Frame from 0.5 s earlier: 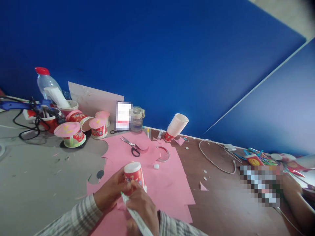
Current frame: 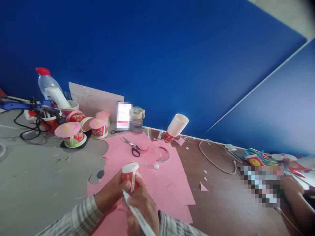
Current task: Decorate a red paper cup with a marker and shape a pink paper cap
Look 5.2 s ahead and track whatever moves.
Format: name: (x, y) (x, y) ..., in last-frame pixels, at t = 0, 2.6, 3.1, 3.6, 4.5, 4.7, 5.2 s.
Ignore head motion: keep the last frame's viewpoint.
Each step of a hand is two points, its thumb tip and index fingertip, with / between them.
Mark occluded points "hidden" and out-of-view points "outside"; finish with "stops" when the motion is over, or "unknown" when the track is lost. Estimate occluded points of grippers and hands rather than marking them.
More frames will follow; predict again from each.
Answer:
red paper cup with white rim: (131, 177) (131, 183) stops
white marker with green end: (140, 217) hidden (155, 184) (153, 186) stops

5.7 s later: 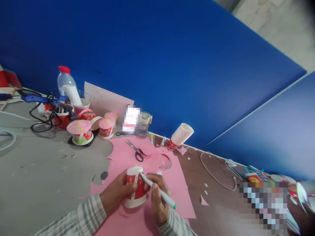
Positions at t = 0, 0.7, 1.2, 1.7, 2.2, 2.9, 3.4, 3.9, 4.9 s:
right hand: (155, 184)/(146, 179) (157, 186)/(148, 181) (155, 185)/(147, 180) (156, 180)/(149, 178) (157, 178)/(150, 176) (154, 188)/(146, 185) (153, 186)/(146, 184) (160, 181)/(150, 180) (158, 181)/(148, 180)

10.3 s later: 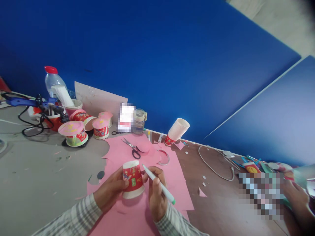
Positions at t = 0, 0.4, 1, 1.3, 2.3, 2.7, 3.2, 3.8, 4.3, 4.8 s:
red paper cup with white rim: (132, 180) (132, 187) (132, 180) stops
white marker with green end: (159, 185) (158, 187) (156, 190) (155, 189) (154, 188) (157, 184) (158, 184) (152, 192) (157, 189) (158, 185)
left hand: (130, 183)/(136, 167) (132, 193)/(139, 176) (135, 186)/(138, 173) (136, 188)/(138, 170) (137, 190)/(138, 168) (136, 190)/(139, 171) stops

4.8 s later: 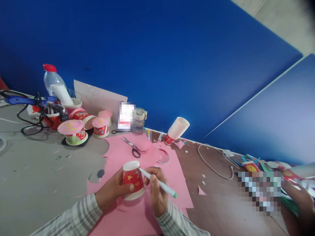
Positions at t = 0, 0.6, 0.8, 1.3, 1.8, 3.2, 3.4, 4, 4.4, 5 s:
red paper cup with white rim: (133, 180) (133, 180) (134, 175) (132, 174) (132, 176) (133, 171) (132, 171) (132, 171) (131, 167) (132, 170)
white marker with green end: (158, 183) (159, 181) (158, 182) (142, 212) hidden (150, 190) (150, 190) (150, 188) (151, 190) (153, 183)
left hand: (134, 187)/(136, 170) (132, 185)/(137, 166) (130, 179)/(136, 163) (128, 180)/(135, 166) (126, 178)/(133, 169) (134, 182)/(136, 164) unknown
right hand: (153, 175)/(145, 174) (157, 174)/(150, 170) (156, 176)/(149, 171) (136, 215)/(133, 195) unknown

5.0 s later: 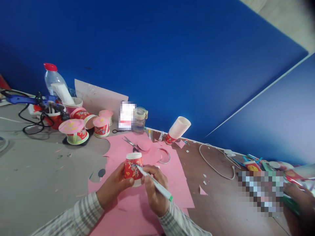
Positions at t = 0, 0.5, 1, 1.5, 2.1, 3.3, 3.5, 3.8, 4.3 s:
red paper cup with white rim: (133, 170) (134, 170) (134, 170) (130, 169) (129, 167) (129, 164) (129, 164) (128, 166) (128, 166)
white marker with green end: (155, 183) (157, 178) (161, 172) (160, 176) (164, 175) (157, 183) (164, 176) (162, 177) (160, 180)
left hand: (135, 180)/(136, 160) (134, 180)/(136, 160) (130, 179)/(135, 160) (125, 177)/(130, 161) (122, 174)/(129, 160) (127, 173)/(131, 158) (124, 171)/(129, 158) (122, 172)/(128, 159) (121, 174)/(128, 159)
right hand: (147, 176)/(143, 171) (150, 172)/(145, 168) (154, 166)/(149, 165) (153, 169)/(148, 170) (157, 169)/(151, 169) (150, 176)/(144, 177) (156, 169)/(150, 171) (154, 170)/(149, 172) (152, 174)/(147, 176)

